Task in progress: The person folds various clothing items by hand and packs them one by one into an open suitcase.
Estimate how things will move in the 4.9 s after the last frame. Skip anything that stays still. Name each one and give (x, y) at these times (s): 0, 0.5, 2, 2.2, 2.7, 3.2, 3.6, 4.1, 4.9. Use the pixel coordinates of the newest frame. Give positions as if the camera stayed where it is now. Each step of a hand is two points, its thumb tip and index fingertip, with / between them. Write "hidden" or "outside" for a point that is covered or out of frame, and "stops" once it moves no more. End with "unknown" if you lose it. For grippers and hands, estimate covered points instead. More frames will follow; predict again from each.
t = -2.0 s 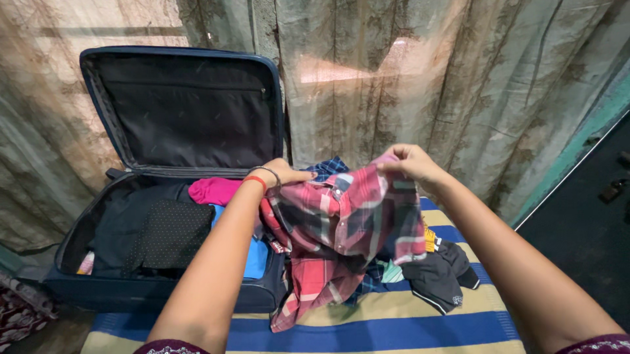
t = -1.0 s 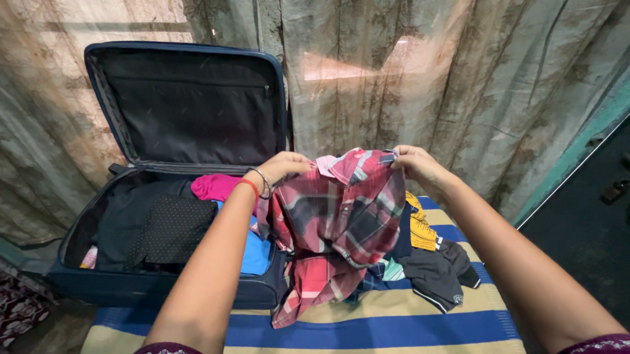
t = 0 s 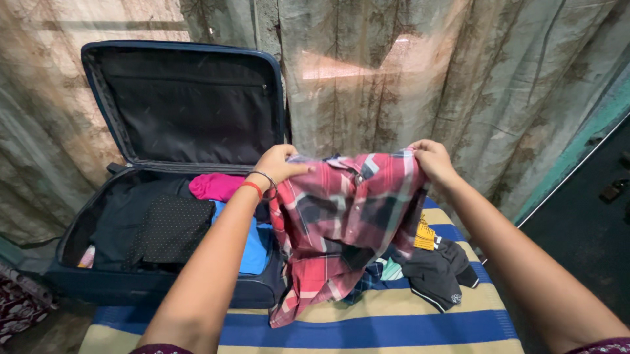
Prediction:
pink plaid shirt: (343, 222) (347, 226) (328, 242) (326, 241) (326, 226) (323, 220) (339, 172) (312, 202) (312, 168)
left hand: (306, 166)/(297, 164) (280, 167)/(280, 161) (338, 163)/(338, 170) (339, 169)/(342, 175) (317, 148)/(321, 148) (315, 168)/(315, 159) (291, 153)/(296, 154) (257, 119)/(262, 120) (249, 109)/(247, 110)
right hand: (415, 152)/(409, 152) (393, 175)/(391, 174) (339, 179)/(327, 165) (341, 178)/(330, 157) (358, 174)/(352, 173) (345, 159)/(343, 151) (390, 107)/(387, 112) (342, 198)/(343, 183) (358, 122)/(356, 117)

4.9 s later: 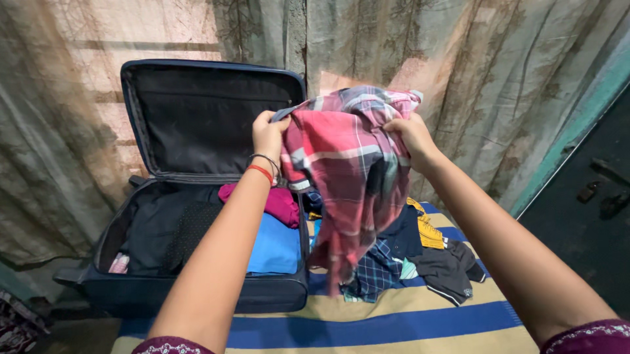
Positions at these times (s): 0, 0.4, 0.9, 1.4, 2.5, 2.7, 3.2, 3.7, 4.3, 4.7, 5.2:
pink plaid shirt: (346, 167) (360, 188) (364, 205) (366, 197) (351, 197) (352, 186) (332, 196) (343, 214) (353, 220) (354, 206) (347, 210)
left hand: (288, 117)/(287, 118) (302, 124)/(298, 129) (313, 129)/(318, 137) (304, 140)/(308, 150) (302, 129)/(308, 131) (299, 125)/(305, 131) (275, 122)/(305, 126) (310, 132)/(325, 155) (324, 177)/(318, 161) (326, 160)/(324, 161) (307, 146)/(313, 148)
right hand: (388, 126)/(386, 122) (404, 130)/(399, 127) (411, 134)/(404, 135) (411, 130)/(409, 131) (368, 165)/(370, 167) (364, 157)/(365, 158) (371, 157)/(368, 157) (369, 162)/(361, 166) (379, 176)/(377, 170) (383, 159)/(383, 154) (362, 172)/(367, 143)

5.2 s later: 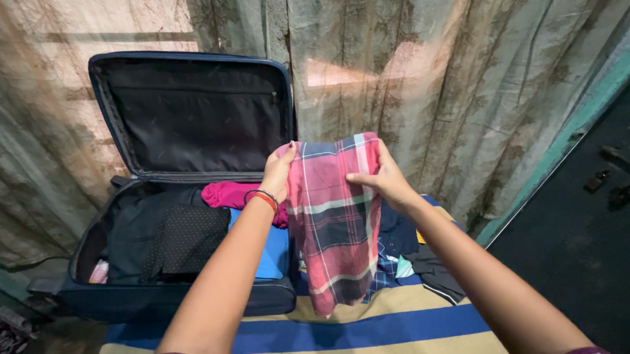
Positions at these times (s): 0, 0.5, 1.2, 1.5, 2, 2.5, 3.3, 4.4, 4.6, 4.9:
pink plaid shirt: (337, 216) (349, 202) (330, 220) (335, 222) (354, 215) (346, 213) (325, 227) (322, 214) (322, 214) (329, 214)
left hand: (293, 146)/(300, 147) (314, 192)/(321, 194) (294, 158)/(304, 158) (297, 159)/(307, 165) (326, 199)/(328, 190) (319, 197)/(316, 187) (327, 176)/(324, 171) (305, 181)/(314, 188) (295, 175)/(314, 187) (311, 184)/(318, 199)
right hand: (351, 176)/(357, 143) (364, 144)/(375, 125) (377, 179)/(355, 191) (363, 178)/(356, 176) (380, 165)/(376, 165) (371, 183)/(371, 173) (359, 177)/(373, 161) (329, 211)/(327, 189) (321, 238)/(312, 198) (333, 195)/(324, 192)

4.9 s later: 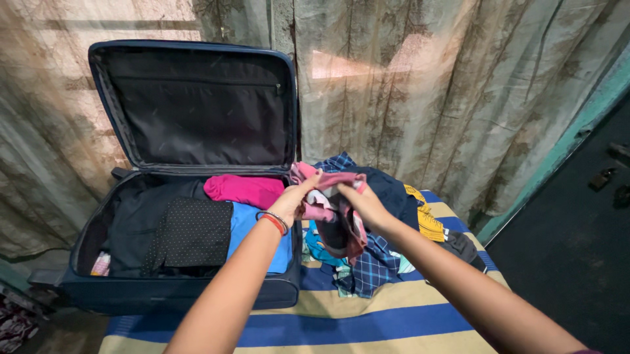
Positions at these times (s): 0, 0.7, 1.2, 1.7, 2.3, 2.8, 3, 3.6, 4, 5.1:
pink plaid shirt: (333, 206) (346, 202) (326, 200) (349, 197) (345, 199) (330, 184) (337, 182) (341, 172) (332, 174) (223, 211)
left hand: (314, 175)/(322, 191) (316, 199)/(321, 199) (309, 181)/(316, 183) (306, 163)/(314, 170) (317, 178)/(314, 167) (291, 161)/(291, 158) (292, 158)/(296, 156) (298, 161)/(304, 159) (286, 169)/(287, 163) (180, 187)/(184, 188)
right hand: (337, 188)/(328, 184) (359, 166)/(349, 162) (328, 195)/(327, 181) (363, 194)/(348, 171) (360, 180)/(347, 162) (371, 176)/(365, 165) (385, 158)/(369, 160) (379, 151)/(375, 141) (369, 152)/(367, 154) (258, 189)/(254, 189)

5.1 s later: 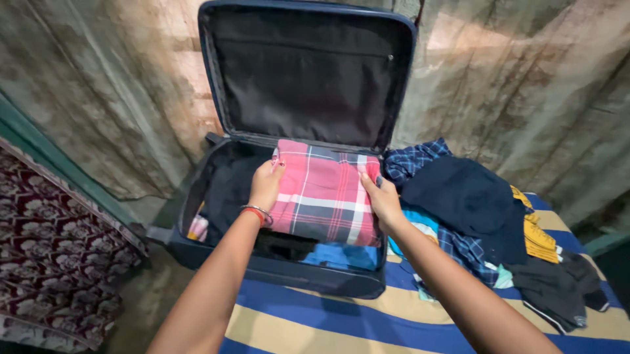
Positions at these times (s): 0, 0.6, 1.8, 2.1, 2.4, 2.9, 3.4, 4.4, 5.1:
pink plaid shirt: (323, 194) (285, 172) (231, 205) (238, 207) (238, 208) (236, 208) (232, 206) stops
left hand: (284, 164)/(285, 165) (240, 145)/(244, 145) (233, 197)/(222, 168) (243, 215)/(231, 178) (243, 216)/(230, 180) (244, 217)/(232, 181) (238, 201)/(227, 180) (414, 230)/(412, 231) (412, 246)/(409, 219)
right hand: (364, 175)/(357, 174) (324, 150)/(318, 148) (222, 207)/(232, 175) (226, 216)/(233, 180) (224, 217)/(231, 184) (224, 218)/(231, 185) (226, 221)/(232, 188) (429, 245)/(431, 242) (433, 236)/(431, 241)

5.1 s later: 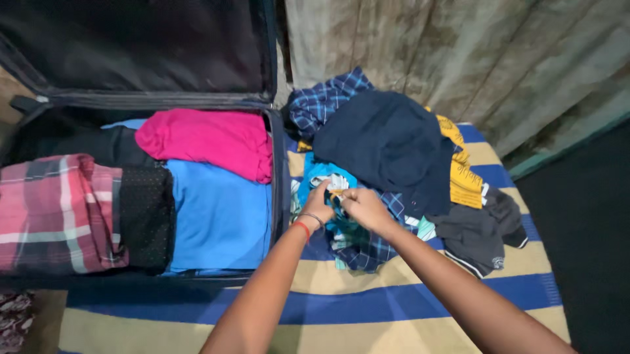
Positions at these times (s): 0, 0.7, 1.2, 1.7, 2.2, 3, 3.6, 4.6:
turquoise printed top with striped hem: (325, 192) (304, 169) (269, 193) (265, 249) (284, 227) (367, 224) (362, 234) (387, 263)
left hand: (333, 209)/(328, 178) (280, 130)/(290, 121) (225, 101)/(246, 91) (271, 136)/(280, 102) (257, 99)/(283, 99) (223, 80)/(248, 78) (307, 172)/(304, 160) (302, 177)/(245, 149)
right hand: (346, 203)/(345, 208) (314, 157)/(323, 129) (276, 192)/(290, 145) (249, 185)/(290, 128) (317, 170)/(315, 153) (533, 49)/(519, 62) (509, 88)/(504, 65) (505, 128)/(493, 110)

